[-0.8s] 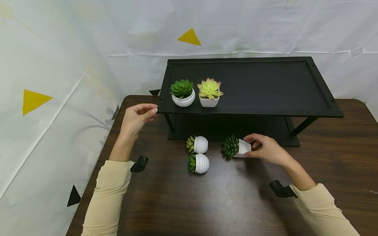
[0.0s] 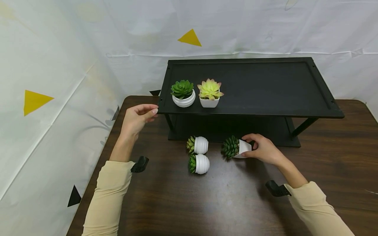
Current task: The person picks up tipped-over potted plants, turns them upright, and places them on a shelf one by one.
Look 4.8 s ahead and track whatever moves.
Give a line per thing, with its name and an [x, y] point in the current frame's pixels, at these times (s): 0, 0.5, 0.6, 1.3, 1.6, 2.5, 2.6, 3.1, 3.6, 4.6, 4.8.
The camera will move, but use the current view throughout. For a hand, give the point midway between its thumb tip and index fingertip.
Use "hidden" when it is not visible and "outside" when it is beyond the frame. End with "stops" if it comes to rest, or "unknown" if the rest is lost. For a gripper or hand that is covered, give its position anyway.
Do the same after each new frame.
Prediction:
dark green succulent in square white pot: [237, 147] [237, 148] [237, 147] [236, 148] [236, 148] [236, 148] [237, 148] [241, 148] [245, 149] [252, 150] [253, 150]
right hand: [241, 145] [239, 145] [239, 145] [238, 145] [238, 145] [239, 146] [240, 146] [246, 148] [251, 148] [255, 151] [254, 151]

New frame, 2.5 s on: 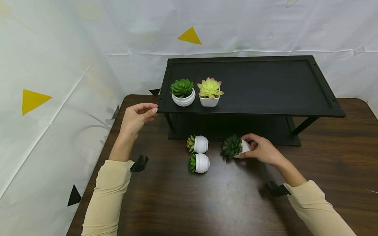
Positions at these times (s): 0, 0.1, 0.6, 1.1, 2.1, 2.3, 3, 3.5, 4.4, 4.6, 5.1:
dark green succulent in square white pot: [236, 147] [237, 147] [242, 147] [246, 148] [253, 149] [253, 149] [252, 150] [254, 150] [257, 147] [257, 145] [255, 140]
right hand: [240, 145] [241, 145] [246, 147] [251, 148] [255, 150] [254, 150] [255, 150] [256, 150] [258, 150] [259, 148] [257, 144]

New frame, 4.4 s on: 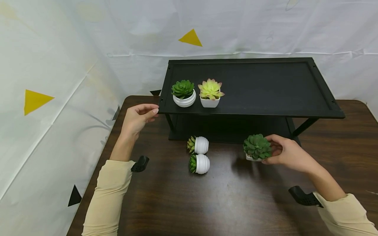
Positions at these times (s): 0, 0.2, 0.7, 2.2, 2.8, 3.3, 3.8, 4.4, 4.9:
dark green succulent in square white pot: [257, 147] [257, 146] [255, 141] [252, 117] [250, 106] [248, 100] [243, 95] [239, 91] [239, 91]
right hand: [258, 151] [259, 149] [257, 145] [255, 122] [254, 112] [251, 106] [247, 99] [243, 96] [243, 95]

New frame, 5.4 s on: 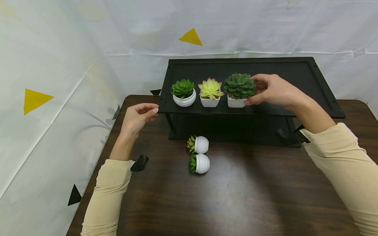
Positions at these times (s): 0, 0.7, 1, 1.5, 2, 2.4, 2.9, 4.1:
right hand: [243, 94] [250, 97] [253, 102] [252, 109] [248, 116] [239, 126] [227, 136] [205, 158]

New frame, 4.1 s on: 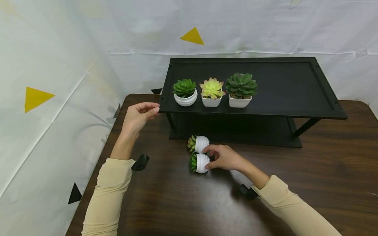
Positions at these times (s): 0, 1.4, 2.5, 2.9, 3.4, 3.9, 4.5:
bright green succulent in round ribbed white pot: [200, 163] [202, 165] [208, 165] [213, 164] stops
right hand: [205, 158] [204, 161] [212, 163] [216, 162] stops

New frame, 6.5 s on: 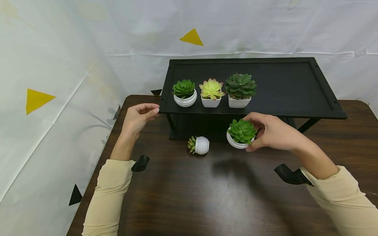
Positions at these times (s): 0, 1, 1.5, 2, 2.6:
bright green succulent in round ribbed white pot: [242, 134] [268, 108] [270, 102] [271, 97] [270, 95]
right hand: [242, 135] [266, 112] [269, 104] [271, 97] [270, 95]

